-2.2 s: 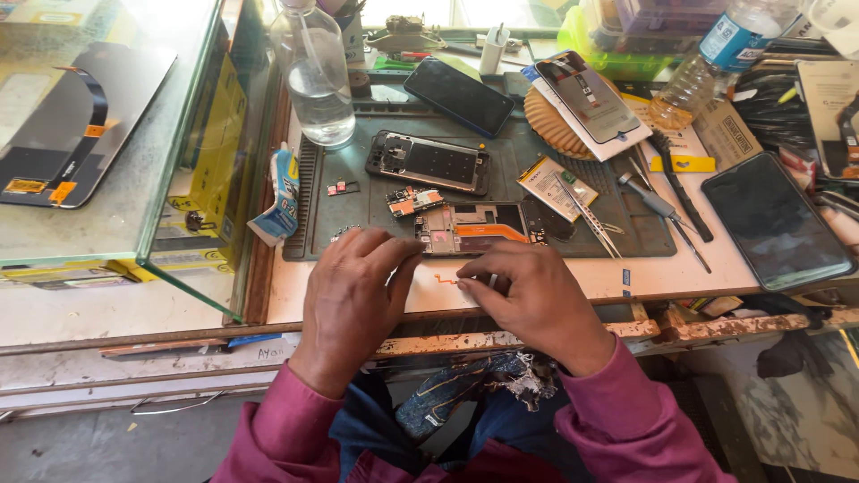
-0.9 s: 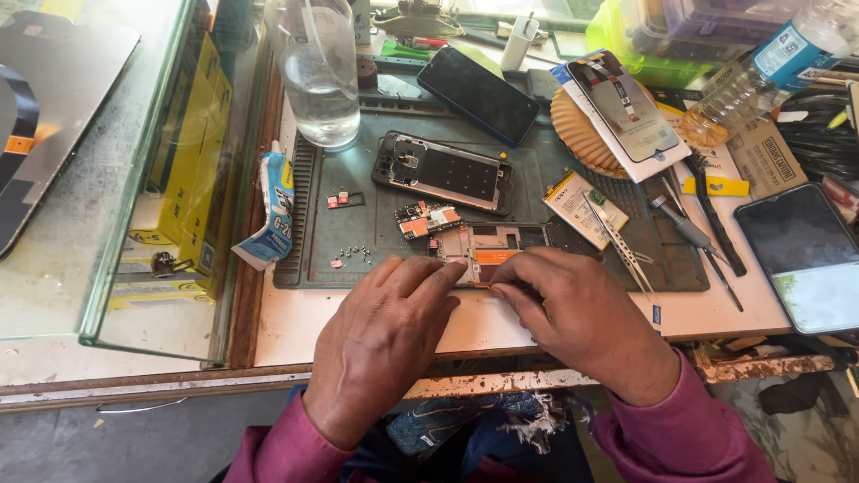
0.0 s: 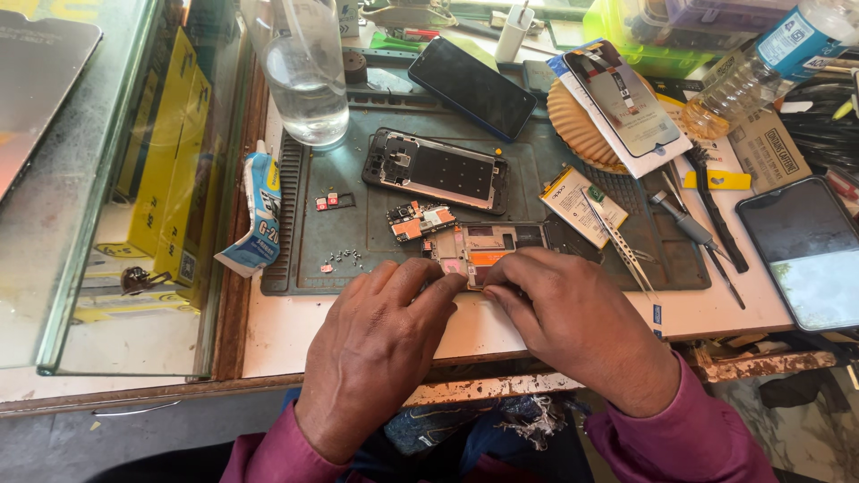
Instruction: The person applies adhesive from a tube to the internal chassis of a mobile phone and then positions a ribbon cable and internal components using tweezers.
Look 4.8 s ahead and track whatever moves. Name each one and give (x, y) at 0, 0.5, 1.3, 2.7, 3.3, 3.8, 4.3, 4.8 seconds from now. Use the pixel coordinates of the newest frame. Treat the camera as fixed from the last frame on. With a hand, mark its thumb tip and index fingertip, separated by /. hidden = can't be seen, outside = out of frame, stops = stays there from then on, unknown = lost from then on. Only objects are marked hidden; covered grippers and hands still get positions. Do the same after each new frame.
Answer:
left hand: (444, 312)/(455, 276) (443, 313)/(454, 284) (455, 316)/(458, 285) (450, 311)/(452, 274) (455, 315)/(459, 280) (458, 314)/(459, 281) (465, 316)/(457, 285) (448, 310)/(443, 299)
right hand: (491, 294)/(494, 282) (491, 296)/(494, 283) (517, 301)/(518, 288) (491, 300)/(491, 283) (490, 299)/(490, 282) (490, 297)/(490, 281) (490, 298)/(490, 281) (505, 287)/(504, 268)

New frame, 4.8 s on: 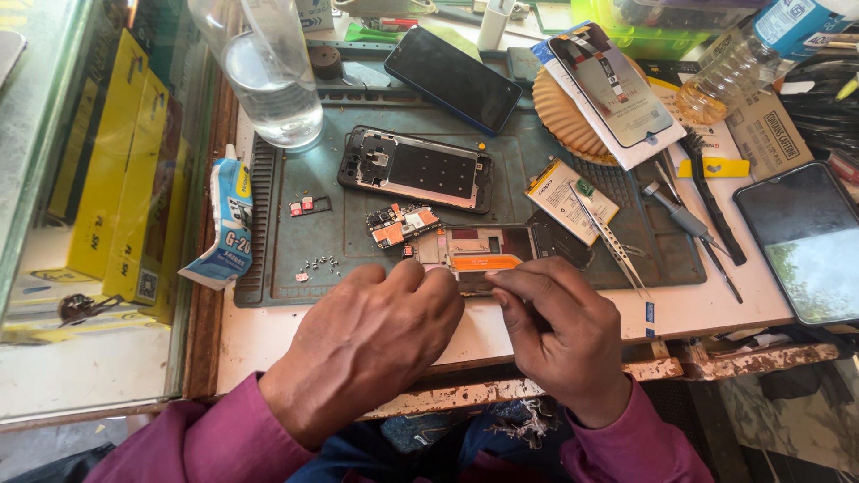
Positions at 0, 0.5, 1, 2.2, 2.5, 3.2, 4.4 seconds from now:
metal tweezers: (607, 236) (607, 236) (602, 230) (473, 268) (474, 270) (470, 279) (495, 281)
left hand: (433, 317)/(429, 305) (434, 321)/(435, 307) (467, 354)/(446, 300) (471, 386)/(441, 286) (470, 387)/(439, 287) (451, 339)/(440, 302) (461, 309)/(443, 319)
right hand: (492, 292)/(490, 271) (506, 291)/(502, 273) (614, 265)/(626, 234) (463, 291)/(471, 273) (463, 293)/(471, 274) (467, 298)/(475, 278) (486, 304)/(490, 277)

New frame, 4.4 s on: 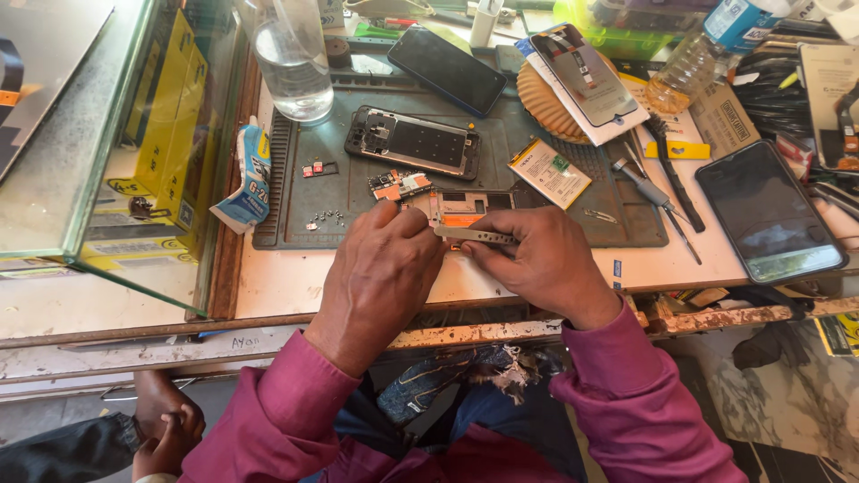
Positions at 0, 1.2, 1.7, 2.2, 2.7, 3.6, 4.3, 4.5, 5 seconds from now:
metal tweezers: (476, 235) (473, 239) (488, 240) (477, 240) (473, 239) (476, 249) stops

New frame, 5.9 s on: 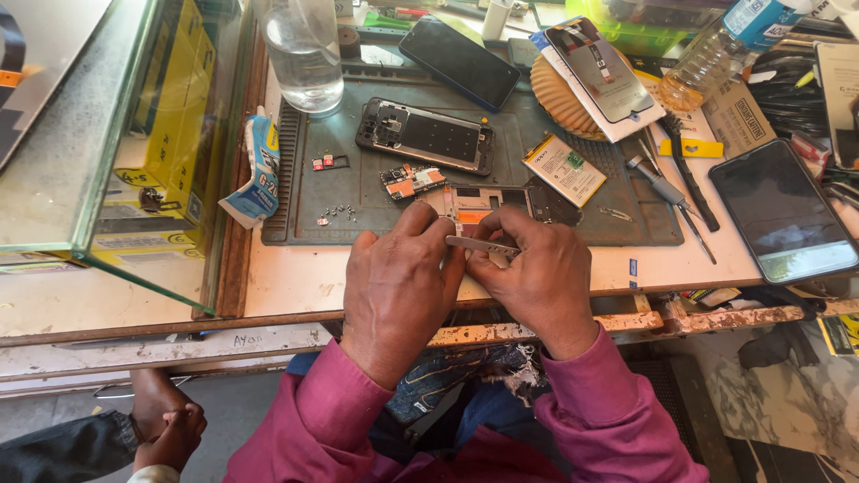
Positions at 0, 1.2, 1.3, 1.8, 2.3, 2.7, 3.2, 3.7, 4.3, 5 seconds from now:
metal tweezers: (485, 246) (511, 249) (533, 227) (568, 185) (557, 190) (539, 202) (535, 205) stops
left hand: (461, 245)/(447, 244) (460, 244)/(444, 246) (460, 246)/(446, 244) (461, 245)/(450, 238) (458, 242)/(443, 225) (457, 238)/(441, 212) (453, 237)/(439, 211) (454, 239)/(442, 216) (455, 234)/(447, 232) (455, 240)/(447, 230)
right hand: (470, 248)/(482, 231) (498, 241)/(496, 225) (521, 226)/(512, 222) (559, 191)/(523, 199) (515, 213)/(522, 194) (489, 223)/(496, 215) (485, 227)/(491, 216) (481, 227)/(488, 219) stops

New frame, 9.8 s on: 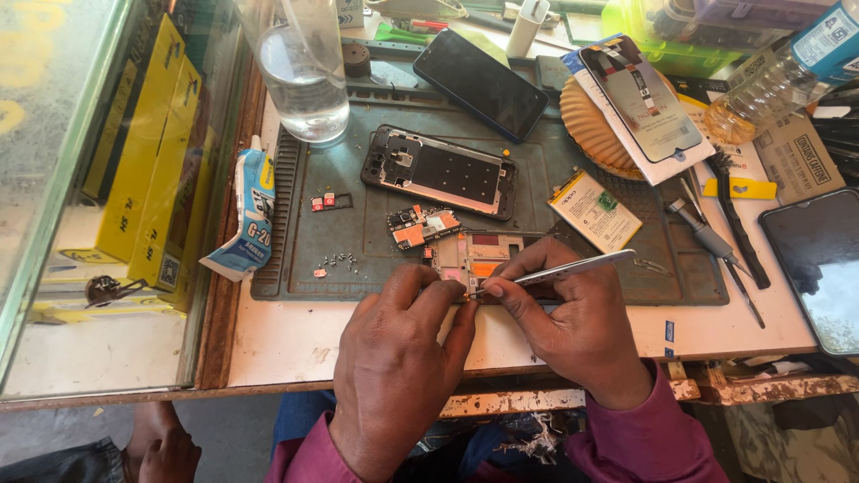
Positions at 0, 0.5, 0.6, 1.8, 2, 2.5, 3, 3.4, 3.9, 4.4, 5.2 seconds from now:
metal tweezers: (556, 271) (557, 269) (557, 269) (554, 273) (553, 268) (554, 269) (567, 267) (585, 271) (547, 308) (530, 303) (538, 309)
left hand: (469, 313)/(457, 289) (467, 314)/(458, 289) (467, 314)/(458, 290) (465, 308)/(459, 294) (465, 307)/(460, 293) (457, 311)/(460, 292) (456, 314)/(457, 293) (457, 316)/(456, 302) (461, 319)/(459, 314) (469, 316)/(453, 321) (474, 318)/(454, 320)
right hand: (491, 288)/(504, 282) (494, 287)/(503, 281) (493, 287)/(503, 281) (489, 289)/(502, 284) (488, 286)/(499, 281) (490, 285)/(502, 280) (502, 282)/(512, 273) (525, 275)/(531, 257) (521, 299)/(523, 281) (488, 311)/(514, 296) (493, 311)/(517, 303)

